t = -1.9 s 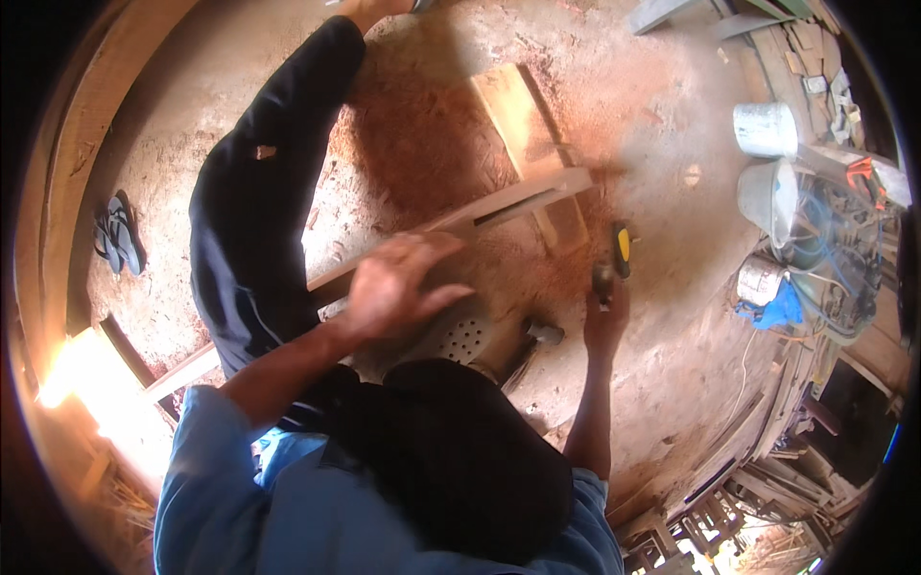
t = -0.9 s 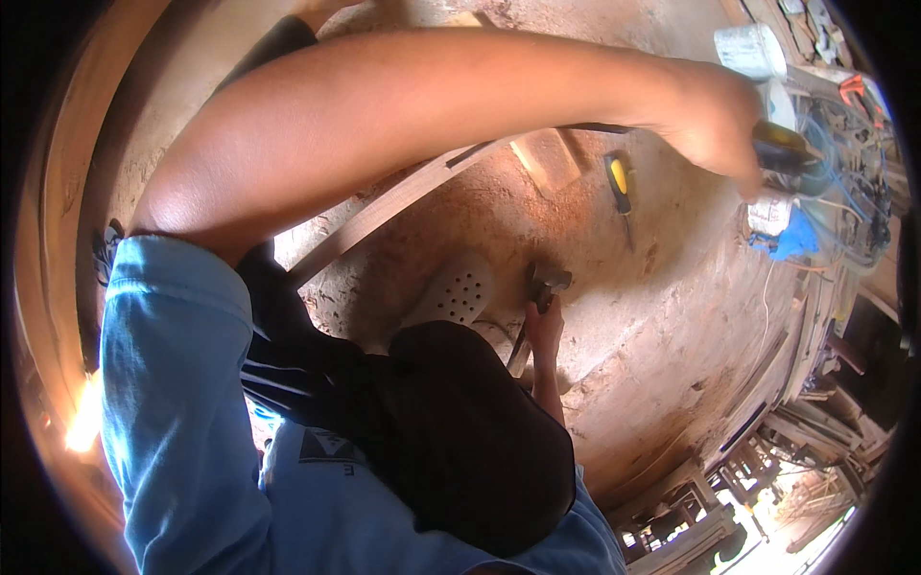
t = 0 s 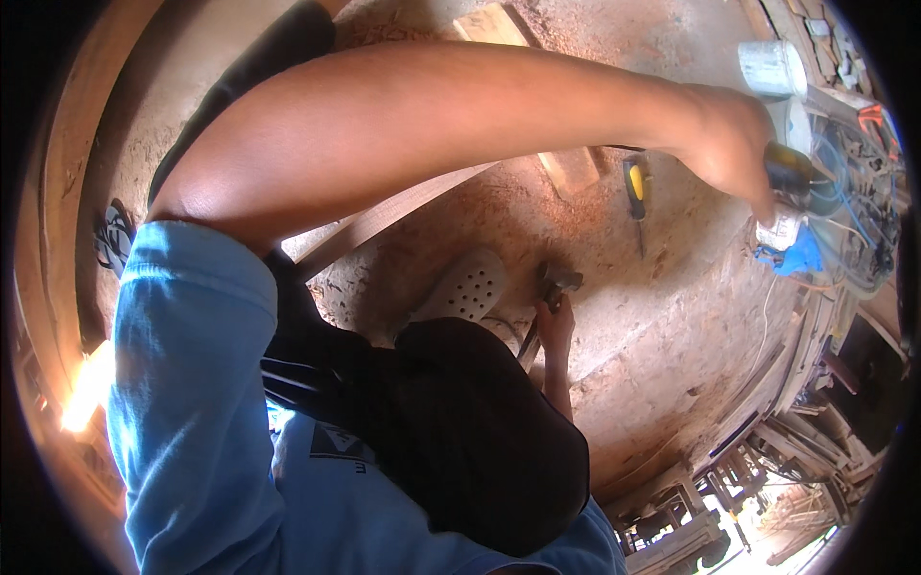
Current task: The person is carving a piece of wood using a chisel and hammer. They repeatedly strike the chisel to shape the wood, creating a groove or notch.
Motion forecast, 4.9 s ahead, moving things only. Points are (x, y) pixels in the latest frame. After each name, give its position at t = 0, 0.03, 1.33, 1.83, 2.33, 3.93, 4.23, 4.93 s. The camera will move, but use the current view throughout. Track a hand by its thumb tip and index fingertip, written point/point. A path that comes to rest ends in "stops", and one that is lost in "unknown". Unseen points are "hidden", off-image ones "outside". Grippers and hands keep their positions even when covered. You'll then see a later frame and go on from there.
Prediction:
wide chisel with translucent greenish handle: (780, 170) (779, 168) (672, 165) hidden hidden (638, 121) (594, 144) (646, 138)
metal hammer with wooden handle: (551, 299) (550, 300) (686, 312) (678, 222) (672, 184) (819, 260) hidden (799, 246)
left hand: (759, 223)/(741, 171) (759, 223)/(739, 168) (651, 210)/(652, 182) (642, 195)/(640, 177) (643, 151)/(639, 134) (628, 163)/(625, 140) (603, 190)/(605, 168) (630, 180)/(647, 160)
right hand: (540, 299)/(550, 297) (540, 299)/(549, 297) (661, 296)/(663, 297) (655, 224)/(668, 208) (650, 190)/(658, 173) (787, 267)/(787, 258) unknown

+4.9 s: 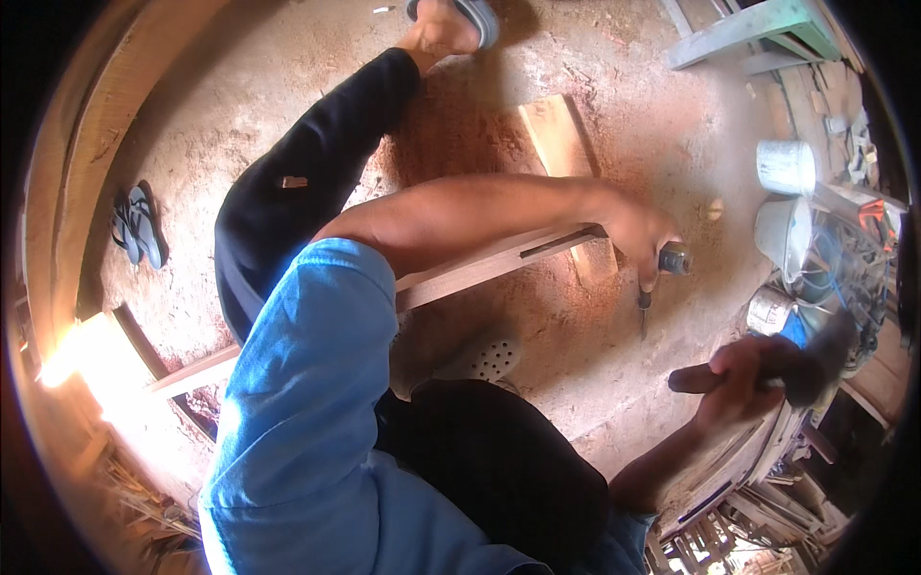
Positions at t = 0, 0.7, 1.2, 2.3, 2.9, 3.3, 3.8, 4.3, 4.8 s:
wide chisel with translucent greenish handle: (668, 259) (582, 296) (701, 280) hidden hidden (687, 250) (687, 277) (661, 274) (643, 259)
metal hammer with wooden handle: (770, 367) (669, 373) (664, 409) (669, 319) (664, 297) (700, 373) (704, 411) (697, 405) (745, 447)
left hand: (649, 295)/(665, 274) (585, 311)/(589, 294) (682, 322)/(683, 290) (654, 296)/(665, 270) (634, 299)/(646, 272) (674, 296)/(674, 271) (681, 328)/(674, 292) (638, 310)/(650, 284) (632, 296)/(636, 274)
right hand: (724, 344)/(738, 321) (648, 354)/(653, 358) (645, 389)/(652, 393) (677, 319)/(693, 303) (640, 306)/(651, 294) (676, 356)/(682, 361) (678, 388)/(692, 384) (671, 355)/(687, 342) (736, 393)/(738, 384)

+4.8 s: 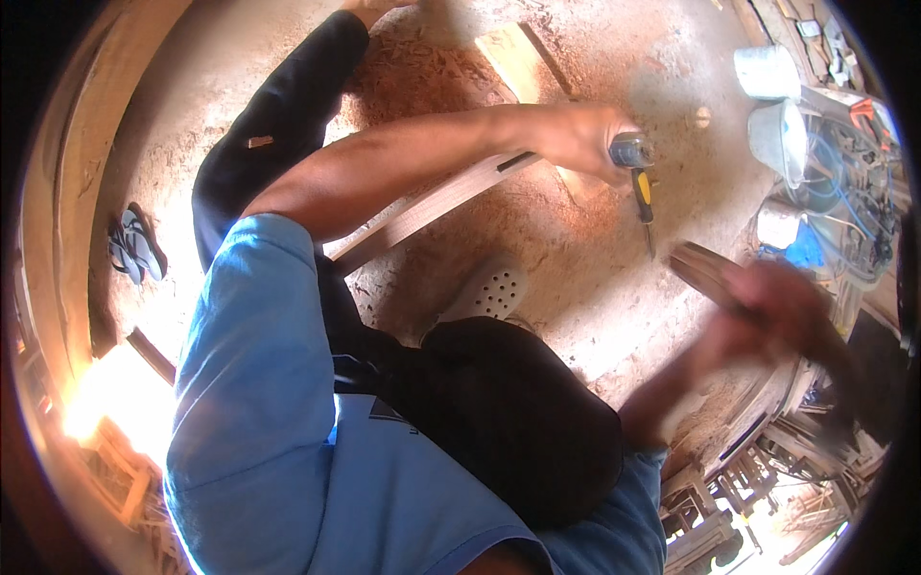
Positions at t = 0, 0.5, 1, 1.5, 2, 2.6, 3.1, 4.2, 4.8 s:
long wooden beam with a slot: (413, 216) (413, 216) (413, 216) (413, 216) (413, 216) (452, 178) (408, 202) (405, 223) (405, 223)
wide chisel with translucent greenish handle: (626, 151) (644, 133) (648, 186) (623, 164) (606, 158) (544, 230) (587, 228) (635, 177) (604, 177)
metal hammer with wooden handle: (784, 319) (715, 272) (770, 361) (745, 300) (798, 334) (684, 311) (656, 288) (731, 345) (792, 335)
left hand: (623, 190)/(622, 169) (655, 178)/(636, 158) (632, 222)/(639, 197) (620, 208)/(620, 186) (598, 203)/(606, 176) (539, 247)/(557, 225) (596, 248)/(601, 222) (626, 224)/(618, 197) (587, 211)/(590, 194)
right hand: (757, 254)/(756, 243) (684, 250)/(693, 254) (736, 327)/(749, 331) (717, 275)/(727, 261) (735, 279)/(750, 261) (659, 294)/(669, 292) (633, 285)/(643, 284) (690, 319)/(704, 322) (742, 287)/(757, 281)

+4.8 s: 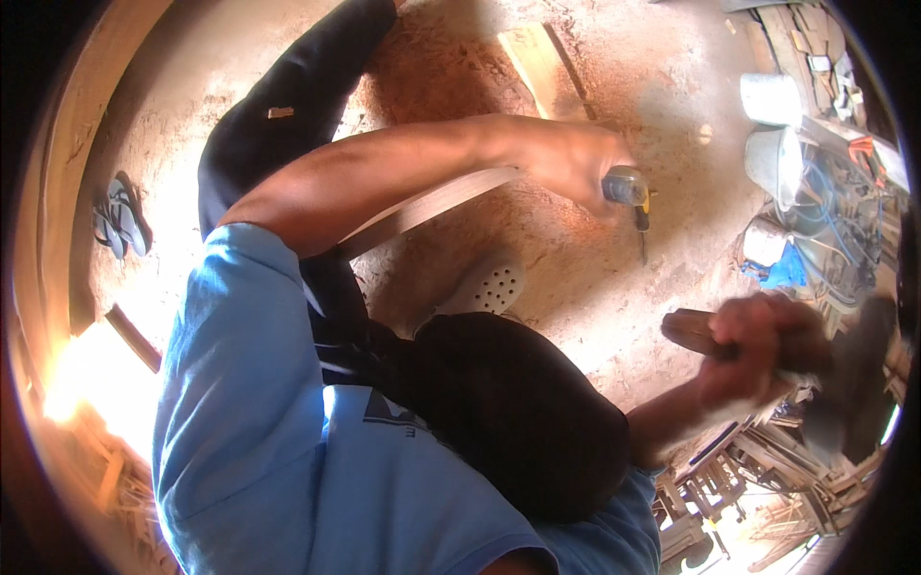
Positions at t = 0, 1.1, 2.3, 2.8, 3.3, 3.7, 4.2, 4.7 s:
wide chisel with translucent greenish handle: (622, 187) (673, 66) (687, 144) (648, 139) (664, 140) (698, 65) (668, 103) hidden
metal hammer with wooden handle: (792, 349) (611, 303) (813, 272) (750, 234) (703, 281) (638, 295) (677, 280) (683, 179)
left hand: (603, 218)/(606, 202) (708, 122)/(685, 105) (701, 193)/(693, 159) (660, 172)/(654, 149) (659, 173)/(639, 163) (720, 112)/(701, 84) (691, 145)/(669, 123) (685, 143)/(698, 139)
right hand: (752, 305)/(764, 301) (590, 301)/(596, 304) (790, 239)/(806, 231) (724, 227)/(729, 214) (680, 277)/(689, 275) (613, 299)/(621, 297) (648, 276)/(655, 272) (666, 190)/(671, 156)

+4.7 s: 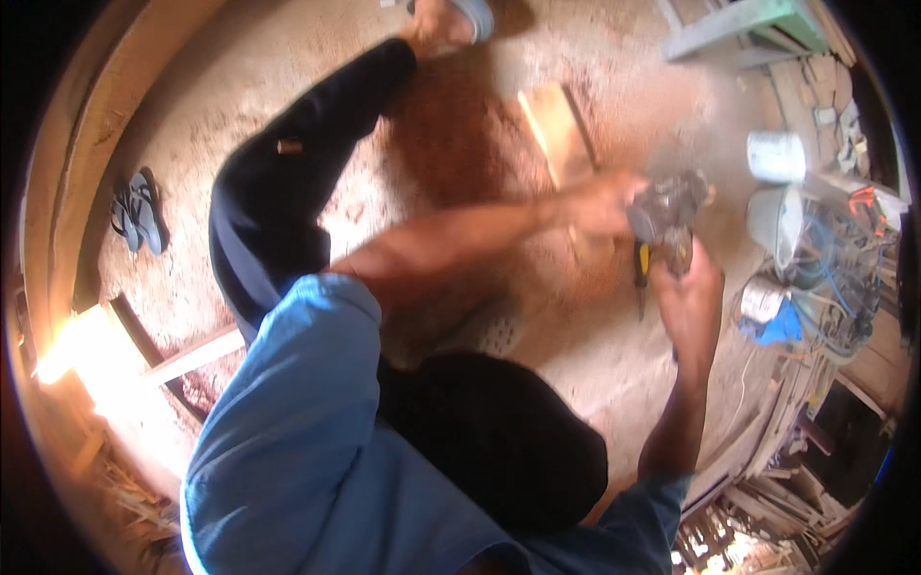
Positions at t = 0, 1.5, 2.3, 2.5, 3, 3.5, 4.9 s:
long wooden beam with a slot: (199, 355) (199, 355) (199, 355) (199, 355) (199, 355) (199, 355) (428, 230)
wide chisel with translucent greenish handle: hidden (669, 193) (649, 212) (643, 216) (601, 215) hidden (570, 316)
metal hammer with wooden handle: (675, 247) (796, 369) (668, 291) (769, 374) (678, 306) (599, 279) (562, 362)
left hand: (677, 217)/(693, 210) (674, 236)/(663, 216) (651, 249)/(656, 231) (642, 259)/(641, 235) (599, 254)/(603, 237) (575, 266)/(589, 241) (419, 262)/(414, 234)
right hand: (658, 258)/(666, 226) (759, 344)/(774, 339) (646, 299)/(658, 278) (728, 344)/(742, 337) (650, 317)/(666, 293) (584, 300)/(598, 288) (627, 278)/(643, 269)

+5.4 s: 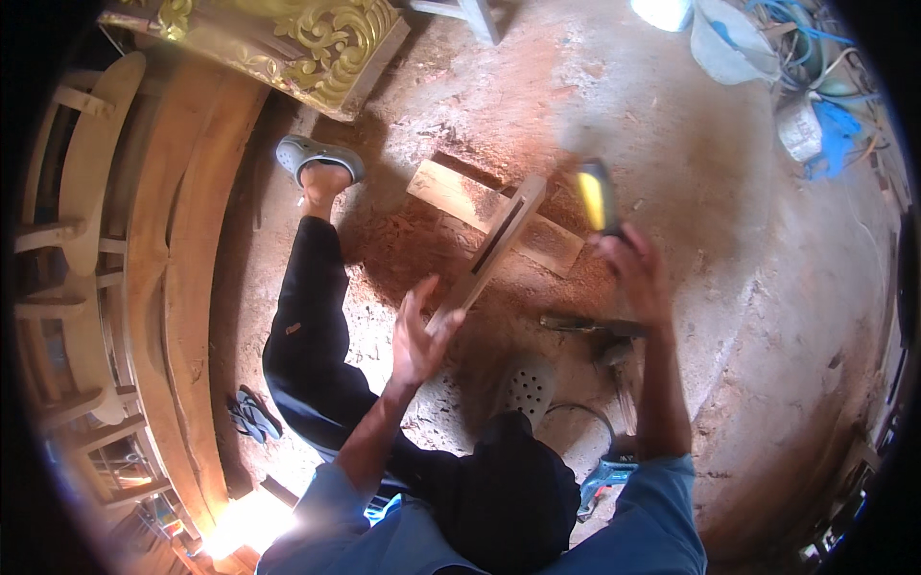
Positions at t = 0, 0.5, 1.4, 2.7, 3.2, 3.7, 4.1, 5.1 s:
narrow chisel with yellow and black handle: (602, 213) (480, 141) (557, 88) (583, 171) (577, 166) (565, 163) (564, 160) (570, 153)
metal hammer with wooden handle: (617, 369) (617, 369) (606, 417) (592, 370) (591, 277) (561, 216) (508, 227) (684, 196)
left hand: (463, 316)/(436, 278) (480, 124)/(484, 114) (585, 111)/(560, 103) (585, 214)/(576, 192) (577, 211)/(574, 187) (568, 205)/(569, 180) (571, 201)/(567, 181) (570, 186)/(569, 166)
right hand: (603, 247)/(600, 232) (616, 323)/(629, 315) (600, 436)/(607, 433) (599, 353)/(621, 321) (619, 252)/(625, 231) (590, 222)/(594, 208) (560, 188)/(558, 167) (634, 191)/(638, 176)

